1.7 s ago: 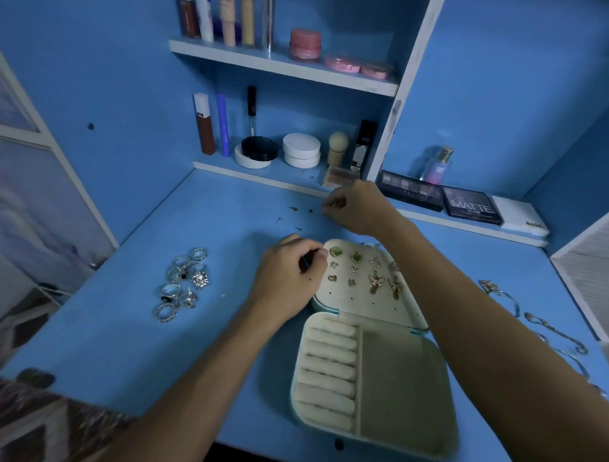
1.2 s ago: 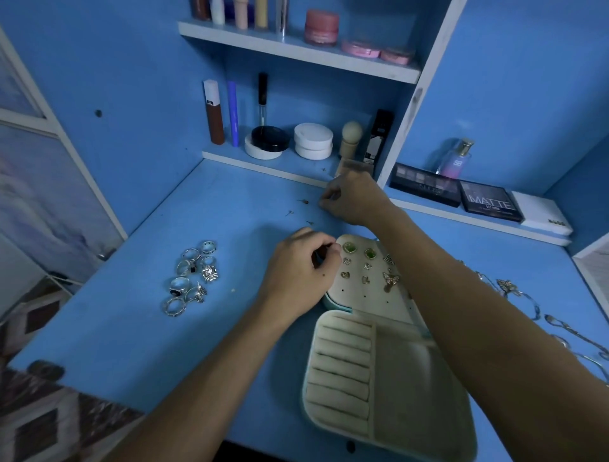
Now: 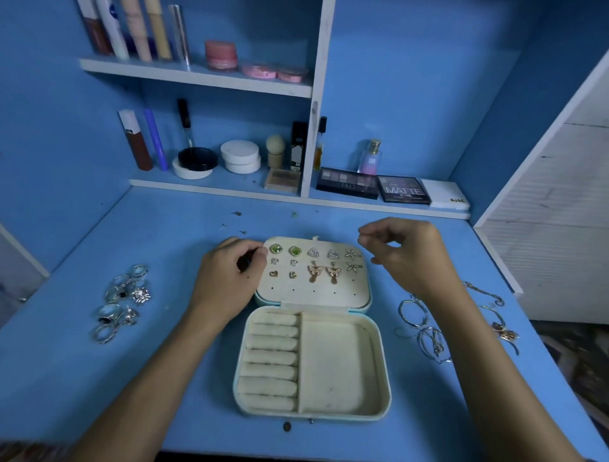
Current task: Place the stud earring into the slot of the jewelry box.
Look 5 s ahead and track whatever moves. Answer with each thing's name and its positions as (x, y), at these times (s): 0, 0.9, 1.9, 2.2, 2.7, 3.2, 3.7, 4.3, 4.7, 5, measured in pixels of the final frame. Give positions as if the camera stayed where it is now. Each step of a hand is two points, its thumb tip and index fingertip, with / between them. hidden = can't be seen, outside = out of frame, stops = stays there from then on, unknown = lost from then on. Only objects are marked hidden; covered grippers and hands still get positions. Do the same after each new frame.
small dark stud earring: (360, 234) (356, 278) (352, 279) (353, 278) hidden hidden hidden hidden hidden hidden
tiny clear earring back: hidden hidden hidden hidden hidden hidden hidden hidden (301, 200) (292, 186)
left hand: (260, 249)/(266, 251) (260, 249)/(267, 253) (259, 249)/(267, 250) (258, 249)/(267, 247) (258, 248)/(267, 243) (266, 206)/(274, 204) (304, 210)/(305, 207) (302, 204)/(301, 207) (294, 198)/(295, 197) (285, 185)/(288, 184)
right hand: (361, 238)/(361, 234) (359, 281)/(358, 278) (365, 275)/(353, 260) (366, 270)/(375, 237) (356, 272)/(357, 247) (354, 272)/(361, 250) (353, 273)/(359, 252) (352, 272)/(359, 250) (355, 271)/(364, 244) (356, 271)/(371, 241)

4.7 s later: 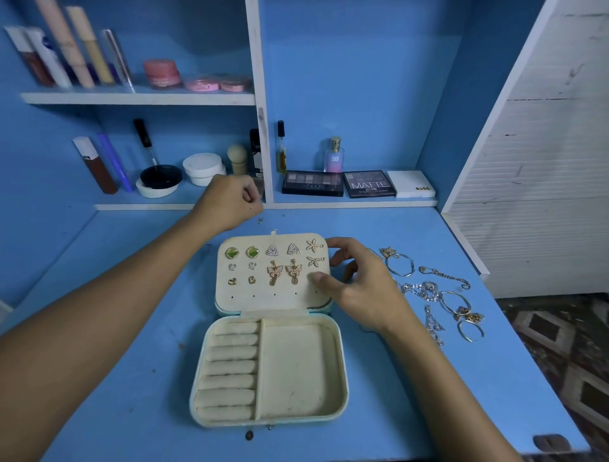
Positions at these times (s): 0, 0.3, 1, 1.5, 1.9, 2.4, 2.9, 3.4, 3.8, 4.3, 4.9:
cream hinged earring panel of the jewelry box: (272, 272) (272, 271) (270, 310) (269, 325) (269, 330) stops
tiny clear earring back: (262, 207) (250, 194) (256, 199) (295, 253) (313, 277) (319, 304) (320, 298) (324, 308) (324, 312) stops
left hand: (255, 205)/(255, 204) (243, 194)/(247, 192) (249, 198)/(257, 196) (288, 254)/(297, 252) (311, 276)/(314, 276) (316, 304)/(320, 301) (316, 296)/(324, 295) (321, 306)/(324, 305) (322, 308)/(323, 309) (324, 310)/(325, 310) (325, 313)/(326, 313)
right hand: (313, 271)/(321, 244) (311, 272)/(322, 240) (327, 311)/(340, 303) (332, 318)/(337, 310) (329, 322)/(336, 313) stops

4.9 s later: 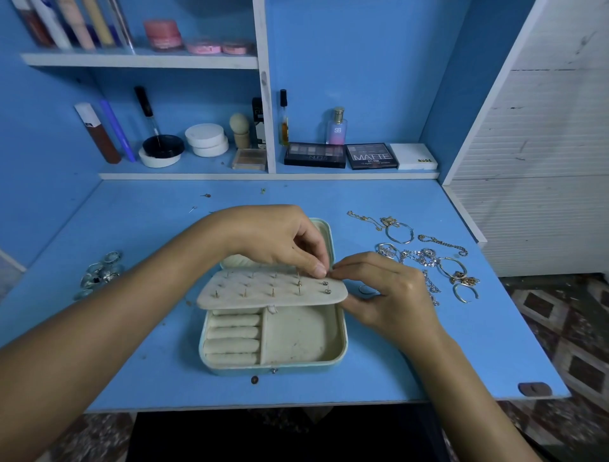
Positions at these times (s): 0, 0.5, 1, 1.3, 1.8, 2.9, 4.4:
cream hinged earring panel of the jewelry box: (272, 288) (272, 287) (272, 288) (272, 288) (273, 289) (277, 234) (277, 241)
left hand: (327, 271)/(327, 272) (324, 271)/(326, 274) (322, 269)/(325, 275) (319, 272)/(324, 276) (319, 273)/(324, 277) (210, 217)/(225, 224) (231, 237)/(229, 241)
right hand: (330, 281)/(333, 273) (330, 280)/(335, 273) (330, 280)/(335, 272) (330, 281)/(334, 274) (330, 279)/(336, 273) (325, 238)/(320, 230) (235, 181)/(234, 188)

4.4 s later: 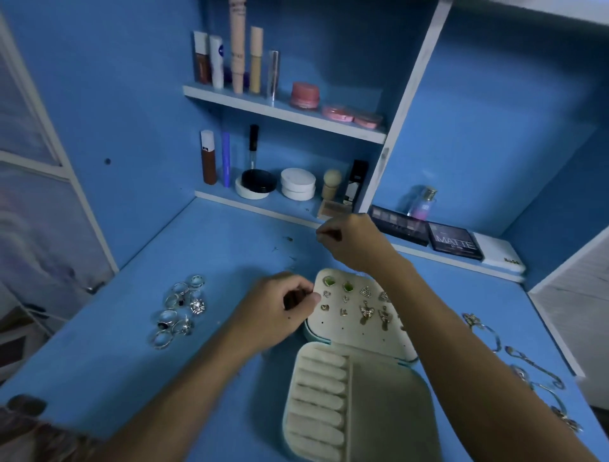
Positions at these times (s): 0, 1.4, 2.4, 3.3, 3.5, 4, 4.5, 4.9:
small dark stud earring: (289, 238) (308, 230) (415, 271) (415, 336) (413, 338) (405, 342) (402, 343) hidden
right hand: (325, 236)/(321, 241) (311, 226)/(312, 230) (419, 280)/(415, 273) (416, 340)/(414, 340) (414, 342)/(412, 339) (409, 346)/(404, 340) (416, 338)/(426, 299) (405, 340)/(407, 313)

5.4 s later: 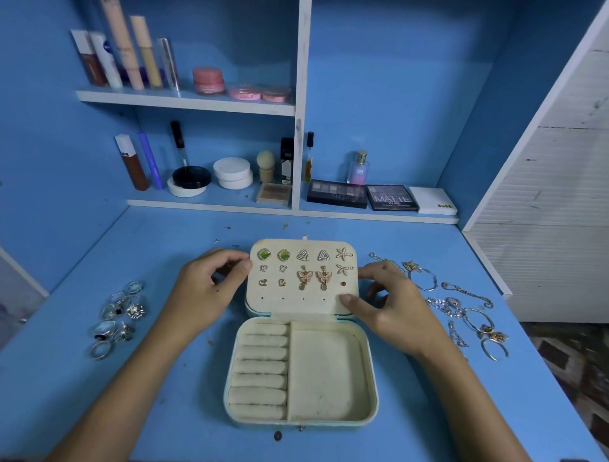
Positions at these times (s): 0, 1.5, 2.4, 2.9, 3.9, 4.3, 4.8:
cream hinged earring panel of the jewelry box: (303, 276) (299, 276) (302, 276) (298, 325) stops
tiny clear earring back: hidden hidden (277, 208) (291, 214) (336, 276) (349, 300) (353, 309)
left hand: (245, 264)/(253, 265) (288, 211)/(289, 215) (272, 207)/(273, 205) (289, 213)/(289, 215) (333, 274)/(340, 271) (345, 300)/(353, 294) (347, 308)/(359, 302)
right hand: (343, 296)/(345, 277) (343, 299)/(348, 279) (345, 307)/(356, 287) (358, 320)/(367, 317) stops

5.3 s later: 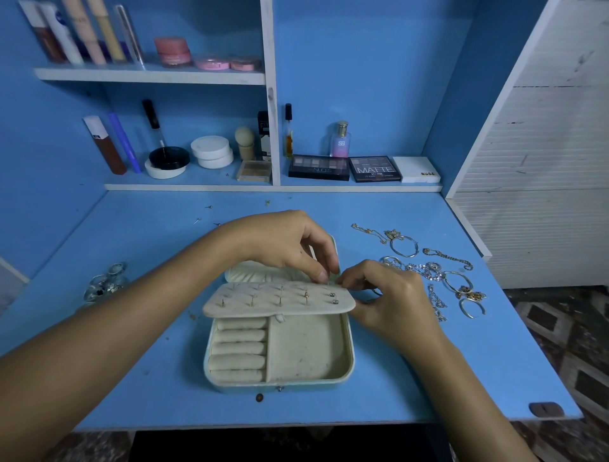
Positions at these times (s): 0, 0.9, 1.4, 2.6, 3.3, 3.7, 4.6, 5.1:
cream hinged earring panel of the jewelry box: (279, 299) (279, 299) (279, 299) (279, 297) (282, 250) (282, 246) (282, 254) (282, 254)
left hand: (327, 279)/(337, 271) (325, 278)/(336, 276) (321, 277)/(328, 268) (316, 266)/(320, 252) (226, 191)/(232, 206) (219, 233)/(231, 243) (228, 248)/(234, 250) (229, 248)/(233, 250)
right hand: (337, 289)/(348, 286) (335, 290)/(347, 287) (338, 290)/(347, 287) (337, 288)/(346, 286) (325, 272)/(344, 265) (346, 246)/(341, 262) (339, 221)/(336, 232) (251, 191)/(249, 196)

